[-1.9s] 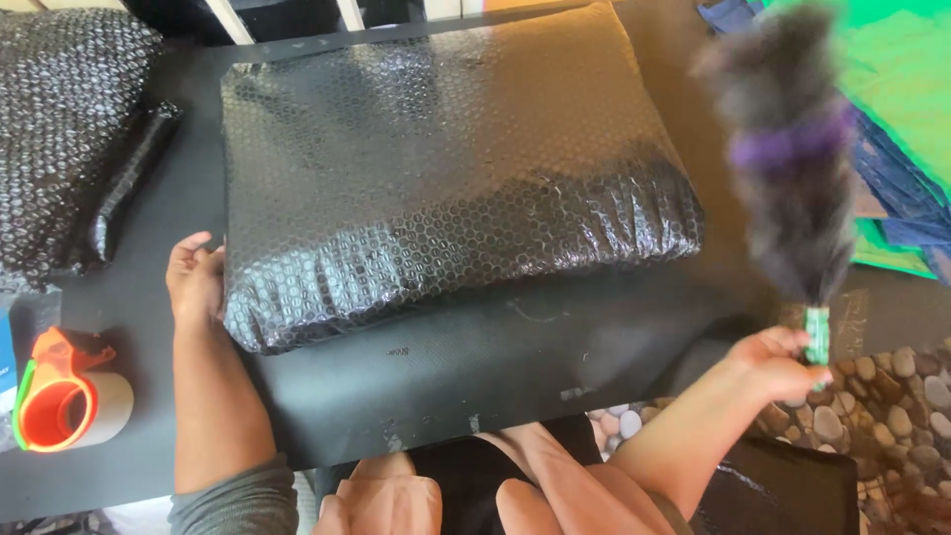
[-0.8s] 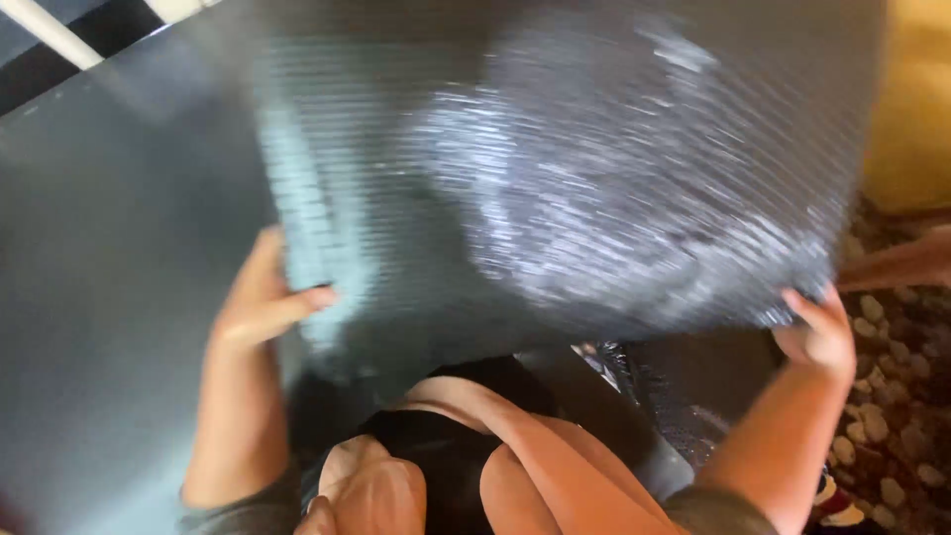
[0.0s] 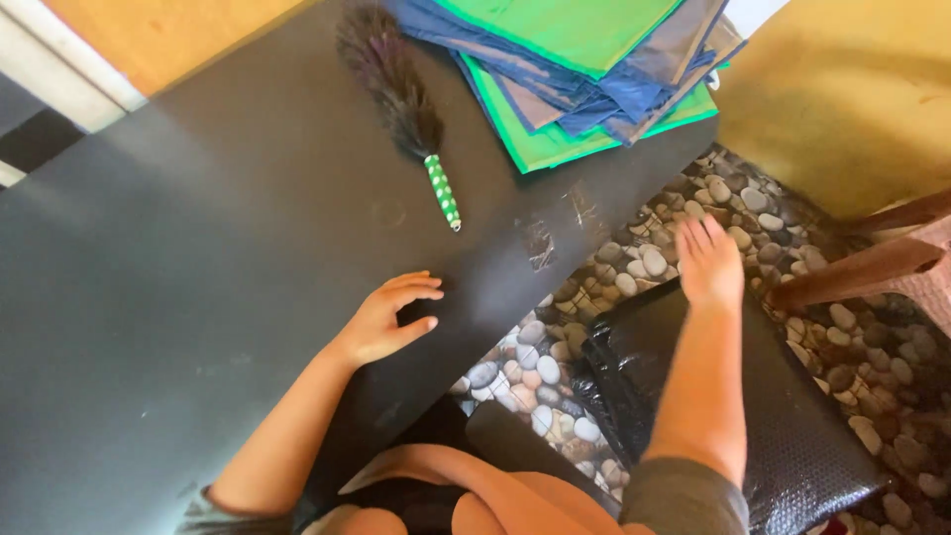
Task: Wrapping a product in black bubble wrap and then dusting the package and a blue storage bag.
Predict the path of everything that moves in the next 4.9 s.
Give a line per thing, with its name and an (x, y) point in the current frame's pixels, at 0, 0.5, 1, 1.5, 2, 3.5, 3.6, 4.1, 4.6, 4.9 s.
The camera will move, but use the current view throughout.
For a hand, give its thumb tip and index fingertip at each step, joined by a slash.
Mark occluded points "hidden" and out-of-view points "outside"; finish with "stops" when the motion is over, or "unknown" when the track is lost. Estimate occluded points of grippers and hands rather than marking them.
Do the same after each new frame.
feather duster with green handle: (409, 116) (409, 116) (409, 116) (409, 116) (409, 116) (409, 116) (409, 116) (277, 259) (334, 143) (322, 149)
blue storage bag with clear window: hidden (519, 97) (495, 77) (531, 74) (540, 70) (219, 179) (193, 222) (89, 296) (41, 340) (19, 359)
stack of green and blue bags: (572, 59) outside outside outside outside (571, 28) (544, 27) (323, 118) stops
left hand: (433, 325)/(440, 300) (460, 274)/(471, 260) (534, 125)/(507, 113) (538, 92)/(519, 101) (538, 99)/(537, 97) (10, 289)/(18, 262) outside (15, 477)/(9, 481) outside (45, 472)/(29, 467)
right hand: (714, 272)/(698, 245) (670, 66)/(646, 75) (637, 89)/(630, 85) (629, 19)/(620, 26) (656, 23)/(640, 16) (640, 133)/(686, 143) (607, 148)/(656, 143) (246, 289)/(261, 252) (364, 212)/(375, 184) (337, 221)/(352, 208)

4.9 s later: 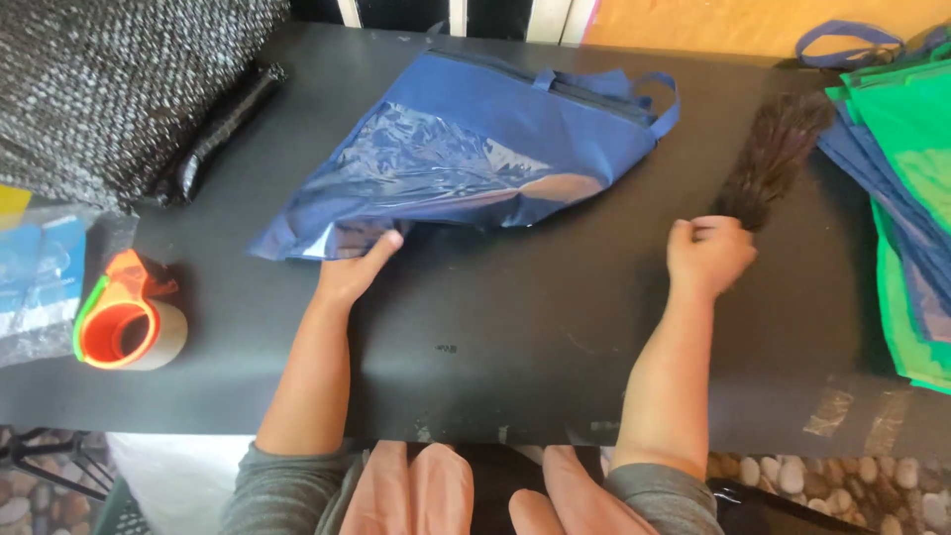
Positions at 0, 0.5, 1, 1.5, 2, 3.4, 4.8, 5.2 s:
feather duster with green handle: (762, 178) (763, 176) (763, 176) (763, 176) (763, 176) (763, 176) (538, 164) (455, 131)
blue storage bag with clear window: (468, 156) (496, 166) (520, 212) (473, 252) (571, 277) (481, 190) (496, 224) (497, 221)
left hand: (394, 233)/(371, 218) (444, 234)/(490, 223) (485, 307)/(500, 331) (376, 365)/(359, 353) (366, 292)/(359, 243) (290, 298)/(268, 268) (358, 349)/(337, 299) (364, 347)/(339, 298)
right hand: (673, 227)/(697, 228) (534, 260)/(529, 229) (562, 214)/(598, 164) (505, 240)/(559, 162) (681, 287)/(692, 264) (691, 269)/(708, 236) (645, 310)/(643, 274) (544, 191)/(538, 173)

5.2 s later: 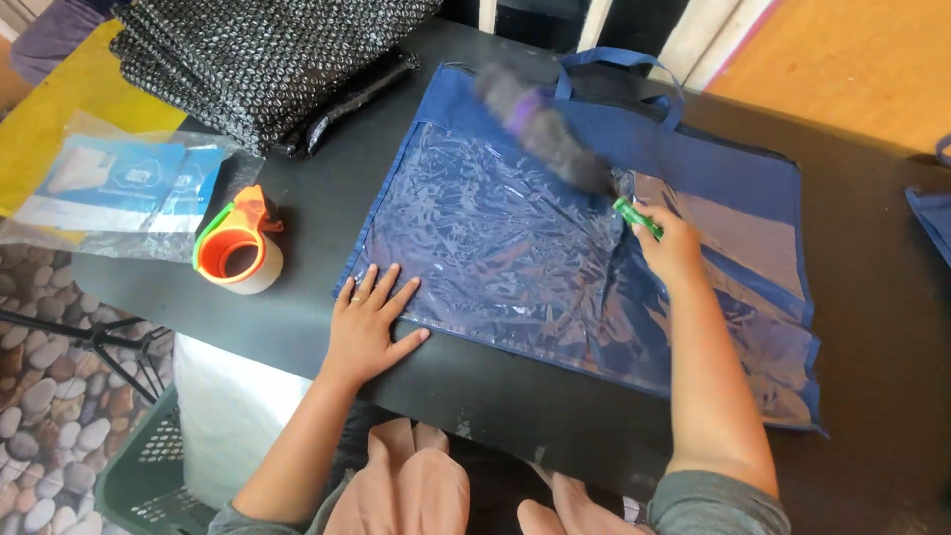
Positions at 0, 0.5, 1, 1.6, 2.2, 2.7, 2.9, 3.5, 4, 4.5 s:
feather duster with green handle: (565, 152) (527, 176) (530, 219) (643, 230) (647, 244) (619, 291) (689, 193) (819, 218) (715, 259) (666, 295)
blue storage bag with clear window: (587, 245) (593, 242) (584, 232) (571, 232) (577, 228) (575, 228) (576, 228) (588, 231) stops
left hand: (430, 332)/(419, 280) (456, 291)/(446, 261) (467, 296)/(448, 265) (468, 291)/(453, 243) stops
right hand: (636, 229)/(635, 210) (635, 235)/(631, 222) (638, 260)/(634, 240) (756, 277)/(745, 264) (766, 298)/(750, 286) (755, 307)/(736, 300) (785, 283)/(774, 271) (880, 325)/(882, 330) (833, 325)/(832, 320) (811, 320)/(807, 319)

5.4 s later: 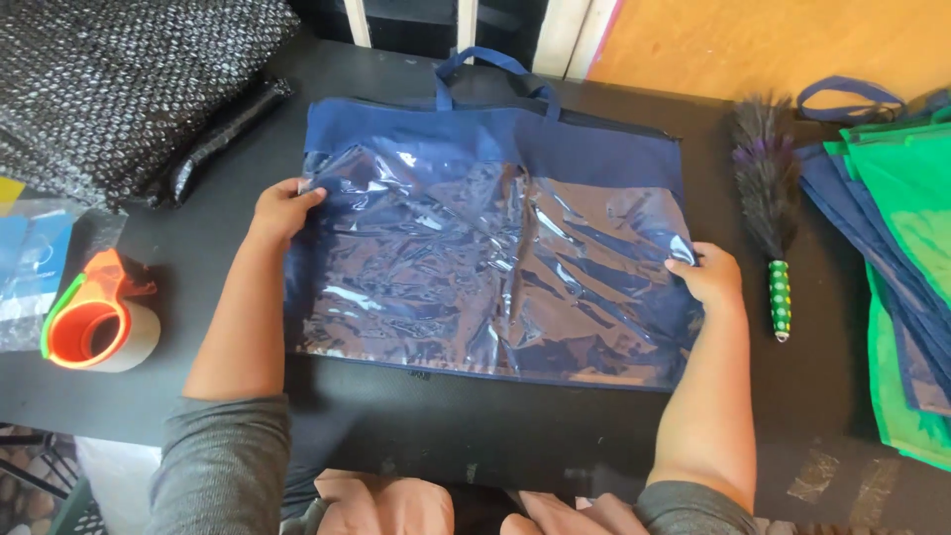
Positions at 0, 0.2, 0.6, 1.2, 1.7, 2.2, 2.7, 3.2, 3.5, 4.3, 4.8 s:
feather duster with green handle: (770, 208) (770, 208) (770, 208) (770, 208) (773, 213) (658, 123) (471, 150) (437, 170) (379, 251) (601, 162) (559, 178)
blue storage bag with clear window: (493, 245) (501, 233) (533, 94) (476, 232) (485, 223) (476, 226) (469, 226) stops
left hand: (321, 191)/(310, 186) (300, 163)/(295, 143) (98, 81)/(168, 100) (272, 250)/(260, 223) (272, 270)/(239, 234) (438, 340)/(446, 314) (439, 338)/(445, 331) (449, 348)/(451, 324) (448, 355)/(448, 327) (435, 338)/(438, 324) (433, 348)/(444, 319)
right hand: (668, 261)/(691, 250) (701, 230)/(710, 226) (832, 156)/(821, 122) (689, 296)/(694, 266) (751, 295)/(788, 288) (663, 245)/(660, 244) (546, 217)/(548, 200) (526, 233)/(527, 218) (511, 259)/(507, 246) (657, 239)/(657, 227) (646, 250)/(643, 237)

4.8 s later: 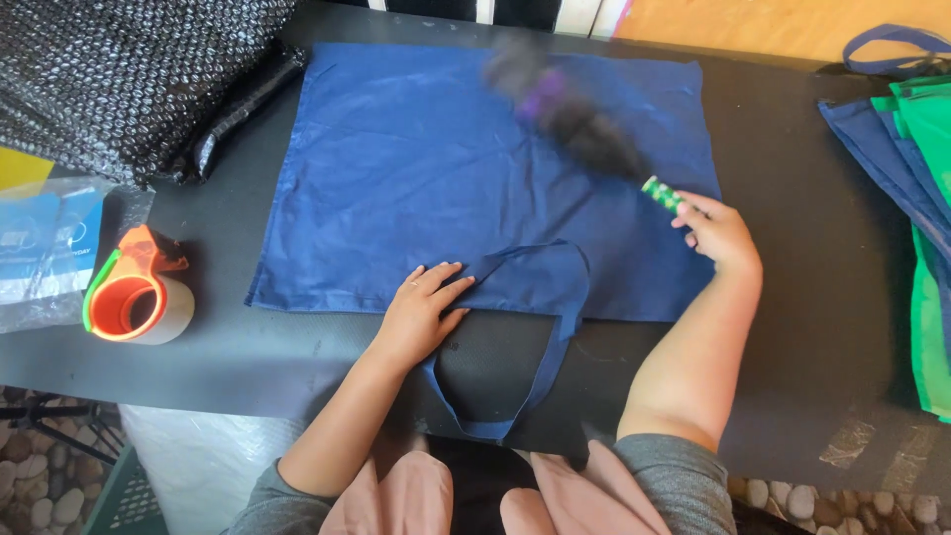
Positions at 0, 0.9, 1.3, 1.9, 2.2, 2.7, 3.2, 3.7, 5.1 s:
feather duster with green handle: (587, 134) (605, 161) (721, 174) (748, 202) (576, 233) (706, 190) (784, 208) (783, 221) (783, 221)
blue storage bag with clear window: (490, 181) (494, 187) (496, 181) (499, 185) (500, 182) (502, 187) (503, 179) (460, 180) (524, 161)
left hand: (461, 310)/(471, 281) (459, 310)/(465, 281) (466, 309)/(469, 280) (466, 311)/(469, 280) (466, 310)/(469, 279) (466, 310)/(469, 279) (470, 309)/(471, 275) (577, 339)/(571, 303) (422, 291)/(417, 271)
right hand: (679, 207)/(675, 194) (707, 241)/(699, 225) (763, 276)/(766, 259) (776, 305)/(784, 285) (711, 319)/(700, 300) (764, 309)/(762, 291) (768, 313)/(798, 295) (576, 283)/(579, 276) (568, 321)/(598, 280)

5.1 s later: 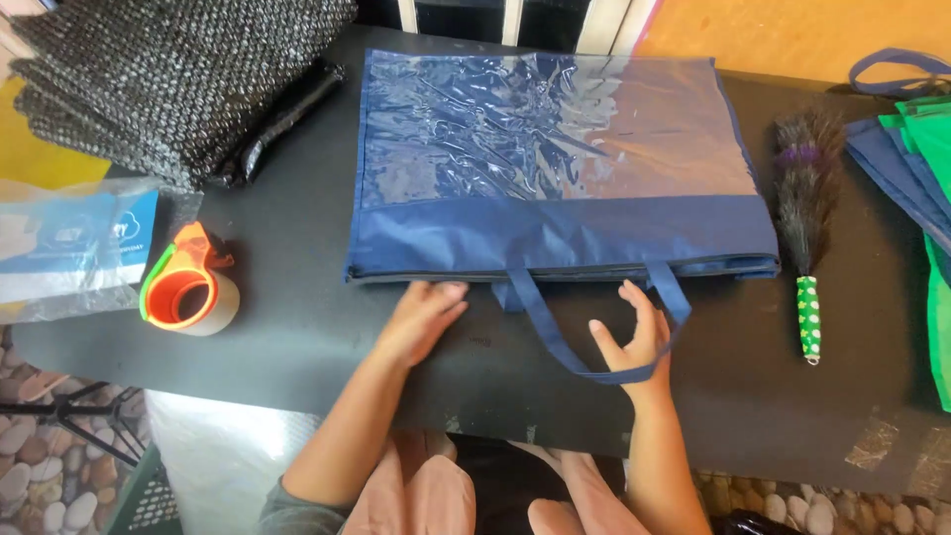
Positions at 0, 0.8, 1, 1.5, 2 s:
blue storage bag with clear window: (553, 171) (550, 182) (543, 200) (547, 217) (473, 213)
left hand: (453, 293)/(446, 276) (526, 312)/(517, 270) (483, 308)/(494, 285) (448, 339)/(453, 318) (256, 429)/(265, 427)
right hand: (595, 324)/(624, 284) (634, 317)/(657, 290) (618, 338)/(621, 307) (604, 340)/(598, 334) (492, 436)/(492, 428)

